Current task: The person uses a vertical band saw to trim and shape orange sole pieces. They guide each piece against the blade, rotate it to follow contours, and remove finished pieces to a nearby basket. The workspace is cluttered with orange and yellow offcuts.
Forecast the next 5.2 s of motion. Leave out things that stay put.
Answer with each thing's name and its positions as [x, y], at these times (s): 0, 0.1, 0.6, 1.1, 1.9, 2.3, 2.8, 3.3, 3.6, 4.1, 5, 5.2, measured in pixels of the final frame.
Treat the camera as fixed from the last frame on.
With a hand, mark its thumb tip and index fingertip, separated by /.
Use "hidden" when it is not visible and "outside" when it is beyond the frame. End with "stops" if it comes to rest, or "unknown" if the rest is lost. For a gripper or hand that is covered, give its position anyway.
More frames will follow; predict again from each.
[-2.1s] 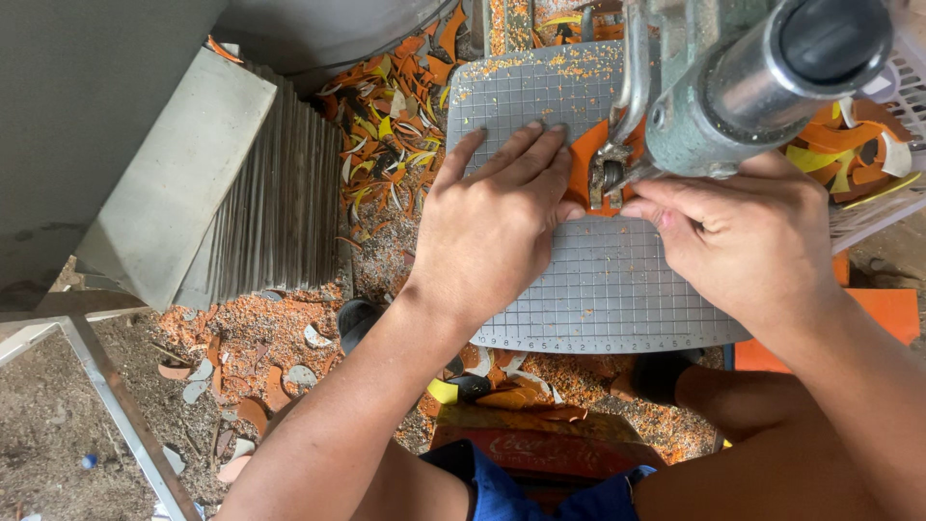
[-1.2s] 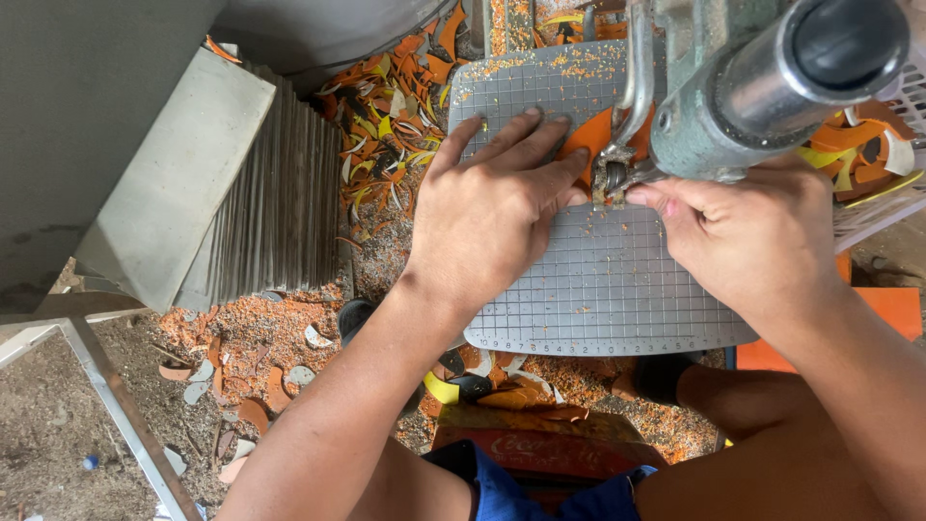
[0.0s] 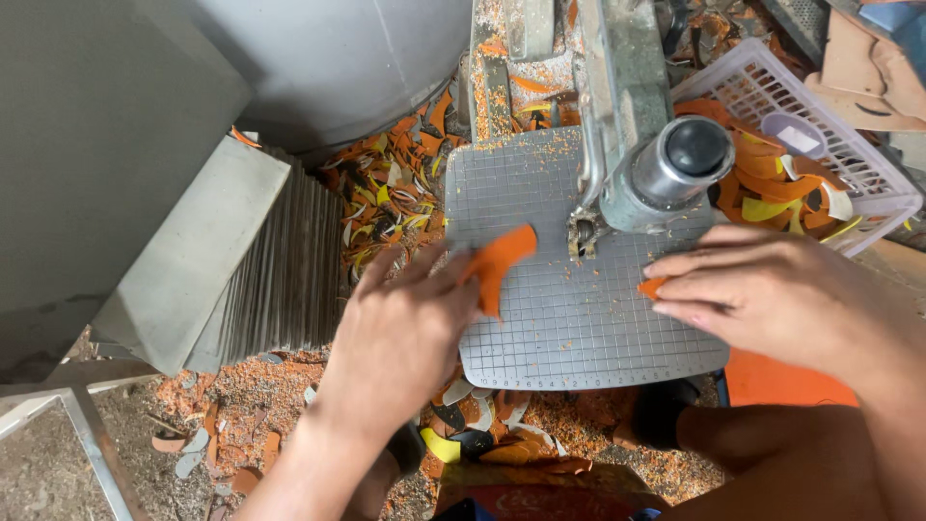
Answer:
orange sole piece: [498, 263] [520, 287] [617, 271] hidden hidden hidden hidden hidden hidden hidden hidden hidden
brown sole piece with a hole: hidden hidden hidden hidden hidden hidden hidden hidden hidden [583, 442] [590, 293] [595, 292]
left hand: [458, 304]/[468, 292] [456, 340]/[485, 309] [537, 334]/[535, 276] [529, 337]/[524, 280] [544, 328]/[537, 274] [544, 325]/[537, 273] [547, 324]/[539, 272] [545, 324]/[537, 271] [545, 323]/[538, 272] [538, 319]/[534, 272] [591, 346]/[548, 288] [597, 346]/[555, 286]
right hand: [670, 296]/[665, 280] [694, 197]/[706, 189] [678, 289]/[674, 270] [734, 323]/[743, 286] [511, 448]/[517, 407] [537, 381]/[544, 360] [522, 437]/[539, 387] [541, 411]/[533, 400] [545, 348]/[544, 340] [605, 440]/[582, 413] [643, 354]/[622, 309] [651, 347]/[630, 306]

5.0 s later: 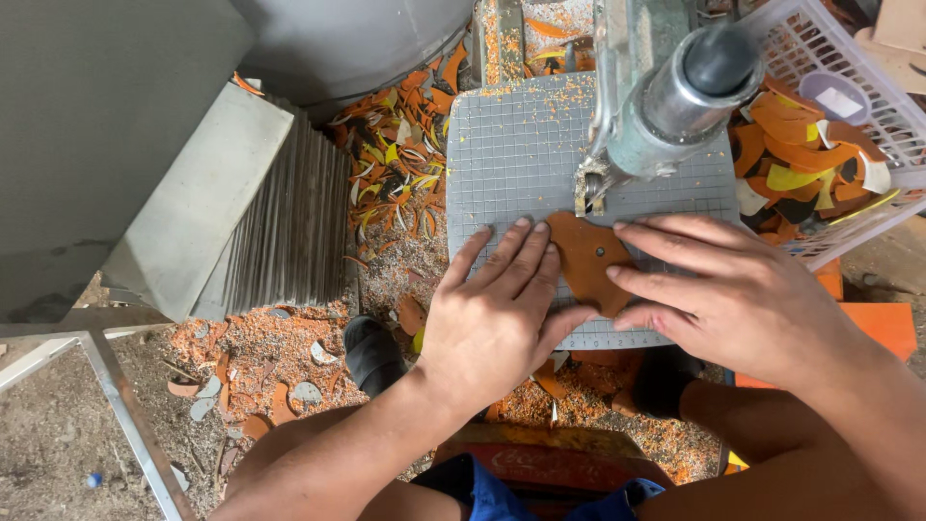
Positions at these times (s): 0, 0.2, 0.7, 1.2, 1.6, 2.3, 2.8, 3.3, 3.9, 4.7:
brown sole piece with a hole: [590, 260] [596, 259] [605, 250] [603, 251] [600, 247] [597, 240] [592, 236] [582, 226] [581, 226] [579, 207]
left hand: [588, 314]/[547, 254] [595, 314]/[554, 252] [600, 305]/[563, 240] [591, 300]/[562, 241] [590, 292]/[560, 234] [584, 284]/[561, 222] [569, 276]/[555, 213] [552, 263]/[549, 207] [584, 279]/[546, 247] [575, 257]/[547, 231]
right hand: [643, 324]/[624, 278] [652, 318]/[632, 275] [654, 312]/[635, 264] [653, 302]/[634, 266] [657, 287]/[633, 261] [654, 280]/[628, 254] [636, 283]/[616, 248] [601, 278]/[605, 242] [640, 260]/[626, 240] [624, 252]/[623, 220]

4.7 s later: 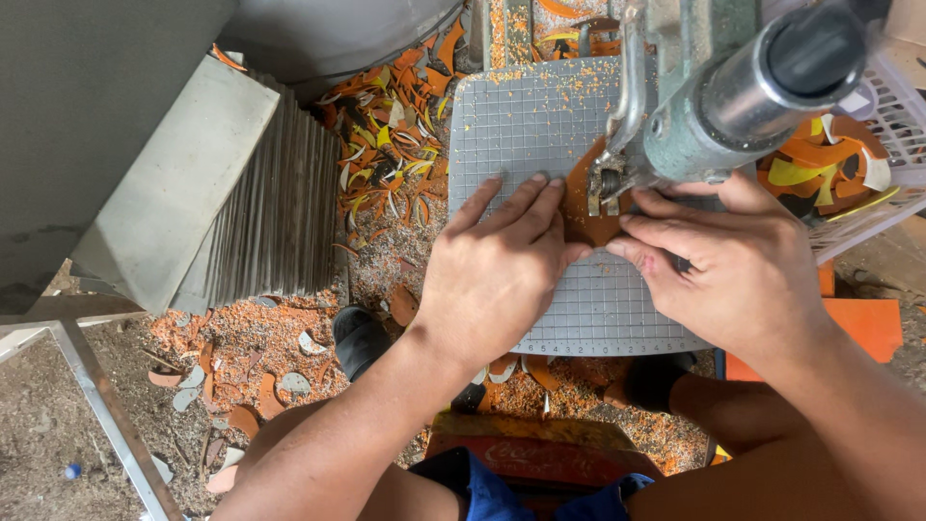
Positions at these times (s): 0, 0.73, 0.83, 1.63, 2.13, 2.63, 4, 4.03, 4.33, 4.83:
brown sole piece with a hole: [584, 203] [583, 196] [582, 194] [581, 179] [581, 170] [585, 163] [536, 235] [539, 242] [556, 282] hidden
left hand: [580, 254]/[551, 226] [575, 247]/[557, 200] [577, 245]/[557, 210] [572, 227]/[558, 204] [569, 218]/[562, 185] [568, 210]/[561, 181] [481, 288]/[492, 259] [484, 290]/[496, 263] [505, 308]/[517, 268] [513, 305]/[512, 249]
right hand: [628, 249]/[628, 217] [643, 218]/[641, 184] [635, 213]/[645, 179] [644, 196]/[667, 168] [645, 190]/[666, 167] [657, 192]/[669, 157] [741, 177]/[751, 160] [729, 196]/[740, 176] [613, 302]/[611, 283] [750, 274]/[745, 252]

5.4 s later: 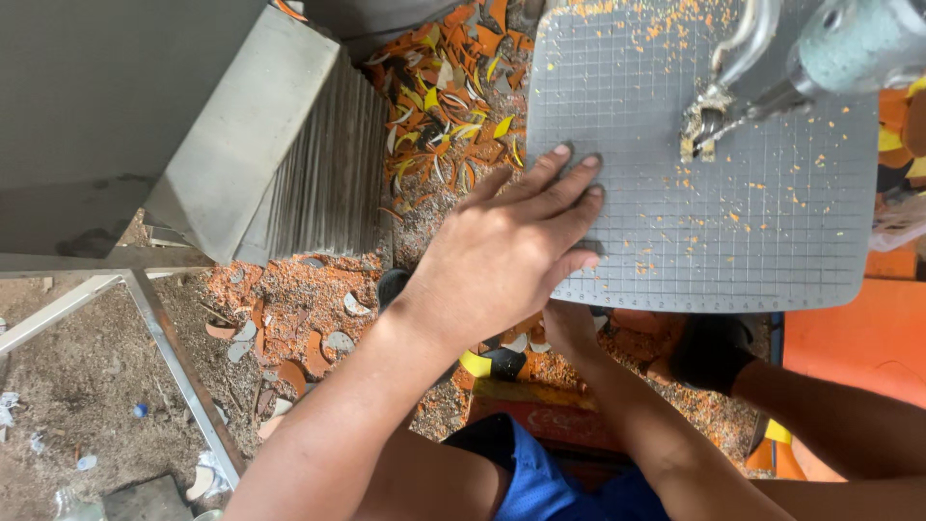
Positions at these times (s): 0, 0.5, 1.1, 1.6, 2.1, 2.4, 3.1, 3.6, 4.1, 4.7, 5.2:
wide orange sole piece: hidden [636, 427] [696, 215] [699, 211] [699, 207] [700, 205] [693, 204] [692, 200] [690, 195] [686, 186] [684, 188]
left hand: [589, 263]/[592, 202] [584, 257]/[586, 204] [659, 277]/[639, 208] [680, 265]/[654, 206] [684, 262]/[654, 204] [684, 259]/[652, 204] [682, 265]/[652, 196] [677, 256]/[652, 188] [669, 247]/[653, 185] [654, 235]/[647, 168] [706, 246]/[641, 213]
right hand: [532, 316]/[534, 285] [711, 445]/[675, 437] [734, 303]/[744, 236] [718, 286]/[739, 230] [720, 284]/[737, 225] [721, 283]/[737, 227] [716, 283]/[725, 232] [712, 273]/[727, 226] [704, 268]/[723, 223] [694, 260]/[718, 210] [762, 224]/[738, 198]

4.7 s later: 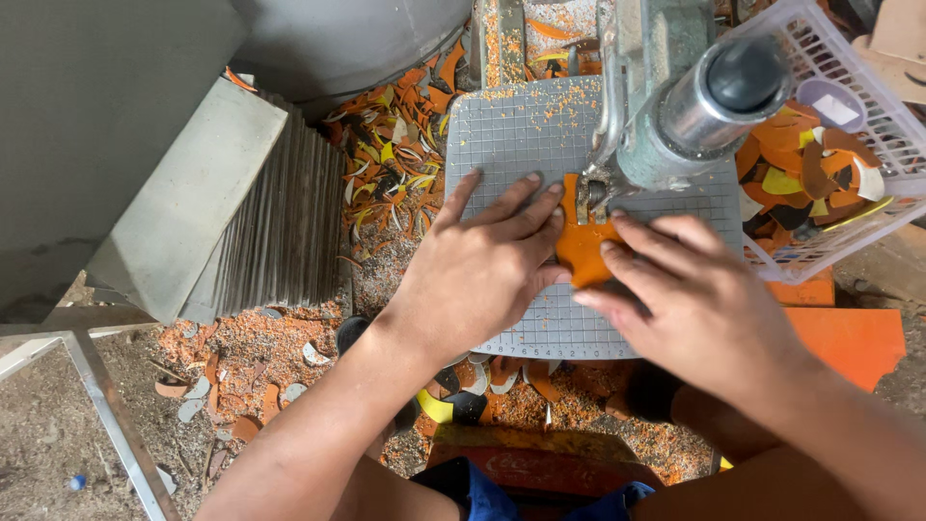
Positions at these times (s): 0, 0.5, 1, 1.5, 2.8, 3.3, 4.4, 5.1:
wide orange sole piece: [584, 239] [585, 240] [584, 233] [581, 222] [574, 200] [575, 187] [579, 171] [525, 178]
left hand: [560, 281]/[551, 224] [602, 289]/[550, 261] [591, 284]/[549, 254] [578, 276]/[547, 244] [570, 247]/[556, 219] [568, 236]/[557, 209] [565, 217]/[562, 190] [490, 233]/[486, 227]
right hand: [598, 301]/[613, 258] [652, 268]/[629, 247] [644, 265]/[625, 249] [629, 262]/[622, 242] [625, 240]/[623, 207] [628, 234]/[634, 210] [623, 219]/[644, 194] [660, 239]/[670, 194]

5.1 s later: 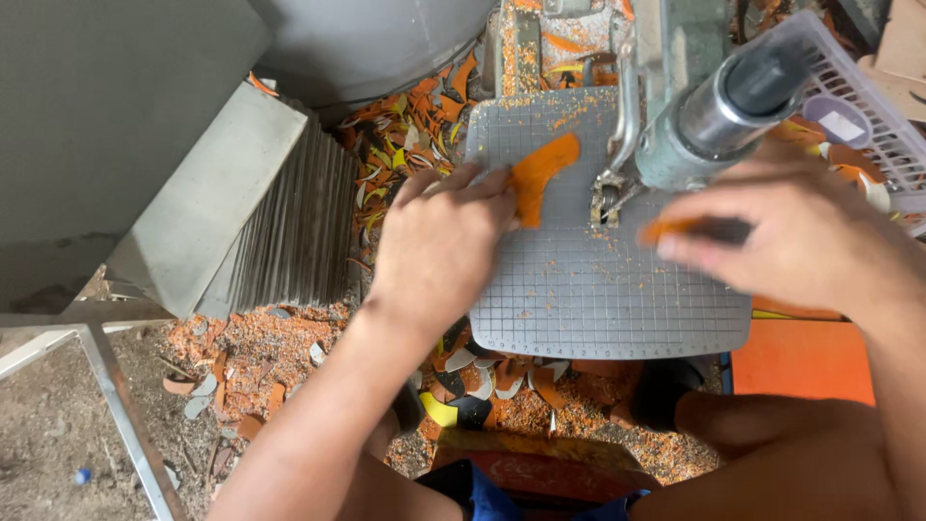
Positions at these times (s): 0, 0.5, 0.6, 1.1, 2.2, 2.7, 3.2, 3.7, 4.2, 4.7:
wide orange sole piece: [538, 174] [569, 283] [648, 233] hidden hidden hidden hidden hidden hidden hidden
curved orange sole piece: hidden hidden hidden hidden hidden [600, 444] [602, 279] [603, 268] [605, 257] [605, 256]
left hand: [503, 226]/[499, 221] [525, 307]/[533, 248] [528, 307]/[523, 245] [525, 360]/[522, 255] [531, 349]/[528, 250] [518, 353]/[518, 249] [558, 331]/[542, 260] [593, 309]/[568, 258] [594, 296]/[571, 245] [617, 315]/[573, 239]
right hand: [669, 234]/[679, 190] [620, 301]/[619, 266] [708, 259]/[717, 222] [808, 236]/[831, 229] [528, 356]/[528, 347] [641, 446]/[613, 426] [662, 341]/[639, 290] [653, 315]/[638, 279] [649, 304]/[636, 270] [653, 302]/[638, 273]

